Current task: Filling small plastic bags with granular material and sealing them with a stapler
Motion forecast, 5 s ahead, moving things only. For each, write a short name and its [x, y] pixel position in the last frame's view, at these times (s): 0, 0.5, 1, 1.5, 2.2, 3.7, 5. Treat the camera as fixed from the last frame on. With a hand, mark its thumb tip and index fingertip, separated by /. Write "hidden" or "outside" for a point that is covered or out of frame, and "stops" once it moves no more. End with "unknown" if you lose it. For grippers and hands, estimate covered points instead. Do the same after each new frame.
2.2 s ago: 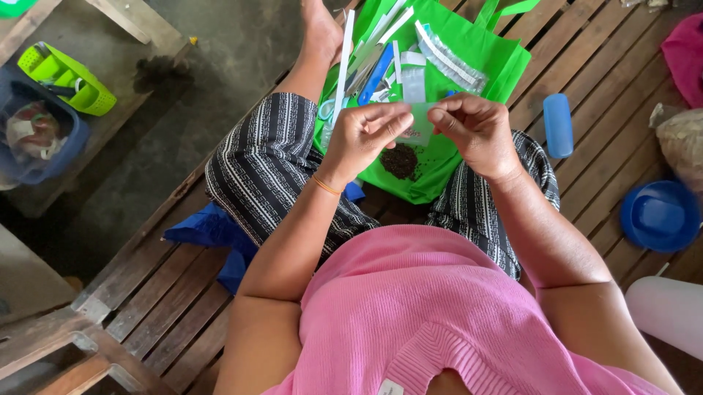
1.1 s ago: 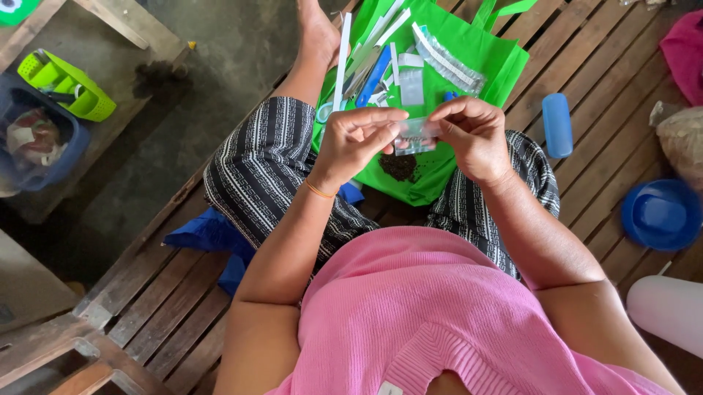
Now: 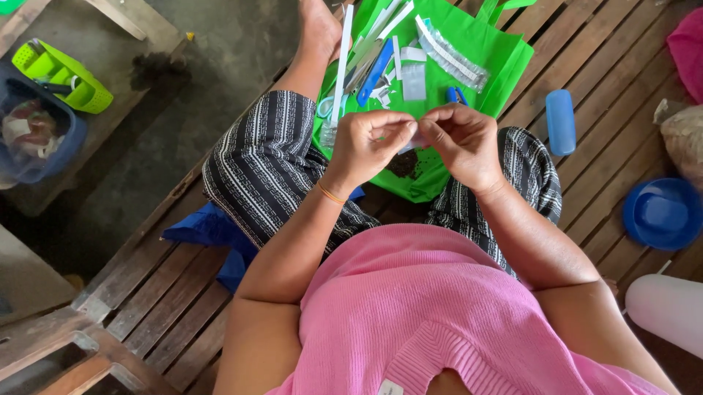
small clear plastic bag of granules: [412, 144] [436, 129] [425, 135] [410, 149] [451, 128] [371, 112] [396, 150]
long white paper strip with sachet attached: [343, 64] [343, 64] [343, 64] [343, 64] [343, 64] [351, 30] [360, 16]
left hand: [414, 127]/[415, 119] [391, 135]/[391, 130] [416, 131]/[417, 124] [409, 131]/[408, 130] [340, 131]/[341, 133] [384, 120]/[381, 107] [387, 123]/[391, 108]
right hand: [425, 126]/[423, 122] [449, 109]/[444, 114] [439, 115]/[420, 115] [417, 126]/[419, 123] [466, 108]/[465, 111] [401, 94]/[396, 97] [400, 103]/[403, 100]

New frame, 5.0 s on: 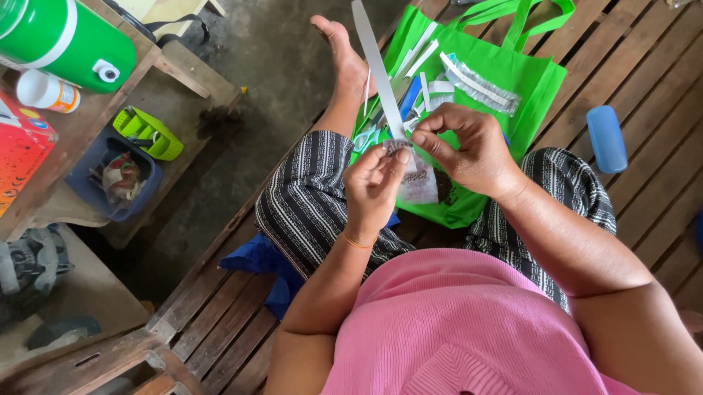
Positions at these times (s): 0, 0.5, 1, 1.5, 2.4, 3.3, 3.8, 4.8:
small clear plastic bag of granules: [416, 179] [411, 170] [409, 176] [411, 170] [417, 166] [416, 165] [421, 164] [429, 138]
long white paper strip with sachet attached: [377, 68] [381, 68] [385, 66] [397, 64] [416, 72] [430, 69] [438, 70] [432, 63]
blue stapler: [504, 138] [504, 138] [504, 138] hidden hidden hidden hidden [490, 132]
left hand: [406, 156]/[409, 143] [397, 143]/[405, 135] [407, 143]/[409, 135] [406, 143]/[395, 110] [411, 149]/[417, 137] [411, 150]/[412, 143] [417, 150]/[417, 142] [420, 131]/[422, 122]
right hand: [416, 138]/[420, 134] [422, 149]/[428, 142] [415, 147]/[421, 139] [421, 145]/[421, 136] [423, 134]/[429, 133] [421, 140]/[420, 138] [426, 136]/[428, 135] [493, 128]/[498, 125]

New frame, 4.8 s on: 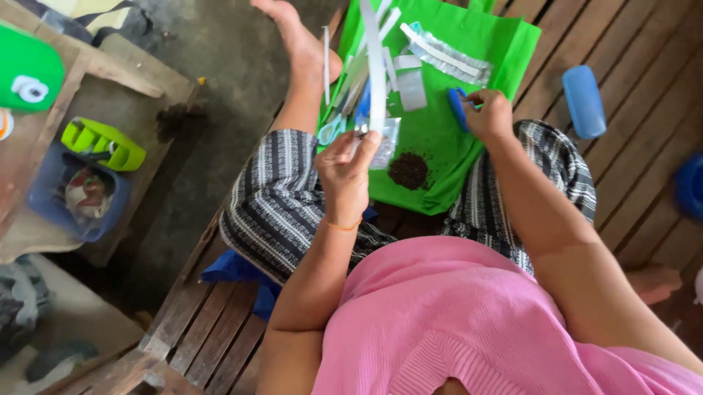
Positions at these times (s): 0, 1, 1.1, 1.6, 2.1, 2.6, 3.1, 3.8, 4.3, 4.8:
small clear plastic bag of granules: [383, 145] [392, 154] [395, 158] [392, 169] [392, 170] [393, 172] [388, 185] [394, 198] [399, 193] [400, 186]
long white paper strip with sachet attached: [376, 60] [386, 76] [391, 78] [392, 75] [394, 72] [394, 71] [385, 75] [368, 84] [392, 81] [395, 105]
blue stapler: [459, 109] [426, 77] [422, 83] [410, 101] [406, 103] [408, 105] [402, 105] [396, 120] [413, 118] [437, 109]
left hand: [373, 138]/[374, 127] [382, 144]/[382, 138] [386, 148]/[387, 141] [386, 156]/[387, 149] [385, 155]/[386, 150] [386, 155]/[389, 151] [391, 154]/[391, 163] [389, 171]/[394, 172] [392, 175]/[398, 162] [394, 168]/[398, 169]
right hand: [462, 104]/[467, 100] [438, 63]/[413, 61] [427, 69]/[406, 63] [408, 94]/[397, 89] [405, 99]/[400, 92] [404, 101]/[399, 92] [396, 112]/[396, 98] [390, 128]/[385, 108] [409, 118]/[404, 106] [438, 106]/[432, 100]

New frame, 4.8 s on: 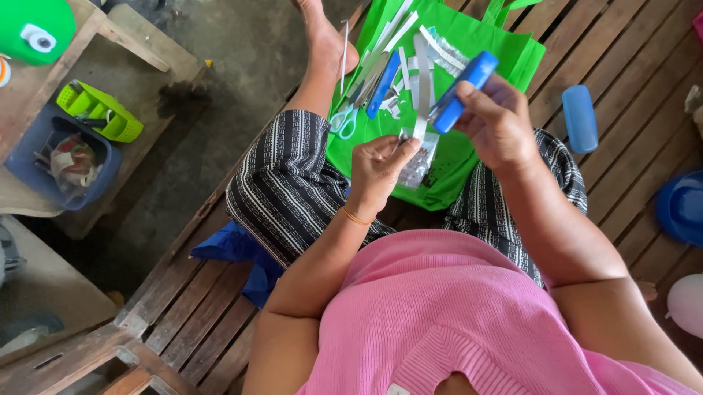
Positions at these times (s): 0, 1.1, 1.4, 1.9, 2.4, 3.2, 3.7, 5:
small clear plastic bag of granules: [418, 162] [442, 169] [439, 170] [436, 171] [428, 179] [430, 182] [426, 177] hidden
long white paper strip with sachet attached: [424, 82] [450, 85] [448, 89] [453, 80] [448, 63] [432, 65] [437, 93] [355, 83]
blue stapler: [462, 92] [485, 108] [470, 110] [465, 108] [459, 106] [447, 112] [456, 108] [449, 111]
left hand: [415, 144]/[419, 147] [440, 152]/[443, 148] [438, 152]/[441, 150] [436, 151]/[438, 152] [440, 148]/[434, 164] [431, 154]/[415, 177] [430, 153]/[436, 154] [446, 129]/[434, 104]
right hand: [466, 86]/[459, 82] [503, 99]/[501, 80] [482, 103]/[481, 79] [471, 104]/[477, 72] [456, 111]/[472, 67] [446, 122]/[443, 99] [472, 91]/[459, 77] [478, 88]/[459, 83]

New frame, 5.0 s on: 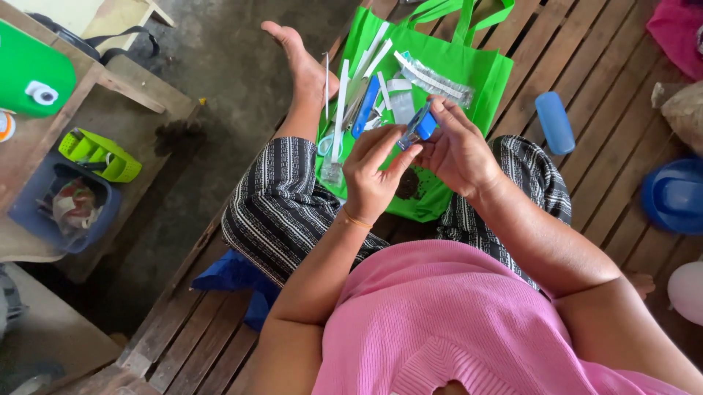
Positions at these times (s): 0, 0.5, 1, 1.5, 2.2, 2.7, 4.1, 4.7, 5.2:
blue stapler: [418, 126] [402, 159] [389, 172] [394, 167] [364, 163] [366, 168] [384, 144] [409, 139] [417, 146]
left hand: [416, 143]/[401, 121] [377, 147]/[390, 138] [370, 143]/[385, 146] [369, 147]/[386, 144] [317, 131]/[348, 123] [327, 130]/[359, 128] [350, 136]/[369, 127] [384, 152]/[397, 139] [335, 149]/[368, 124]
right hand: [443, 103]/[427, 100] [397, 161]/[399, 131] [381, 171]/[389, 147] [394, 162]/[398, 132] [391, 185]/[404, 158] [381, 201]/[400, 183] [391, 171]/[396, 140] [435, 123]/[415, 130] [432, 132]/[429, 122]

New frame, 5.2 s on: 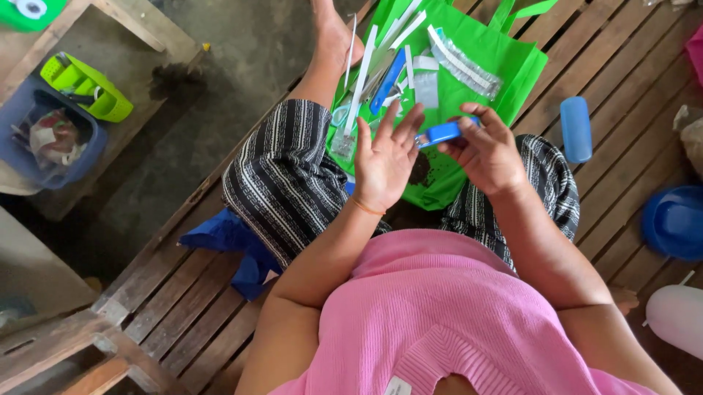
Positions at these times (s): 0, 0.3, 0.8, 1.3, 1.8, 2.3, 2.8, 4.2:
small clear plastic bag of granules: [382, 125] [382, 125] [382, 125] [382, 125] [382, 125] [382, 125] [382, 125] [409, 140]
blue stapler: [445, 133] [447, 142] [468, 156] [455, 158] [461, 137] [453, 137] [455, 127] [461, 127]
left hand: [359, 121]/[398, 101] [382, 133]/[414, 121] [356, 131]/[343, 124] [373, 122]/[369, 123] [369, 123]/[369, 124] [377, 125]/[370, 124] [382, 128]/[378, 129] [362, 133]/[354, 124]
right hand: [465, 120]/[462, 109] [466, 133]/[471, 114] [491, 141]/[473, 141] [464, 144]/[458, 143] [460, 124]/[465, 127] [443, 136]/[464, 121] [443, 128]/[453, 108] [426, 136]/[428, 133]

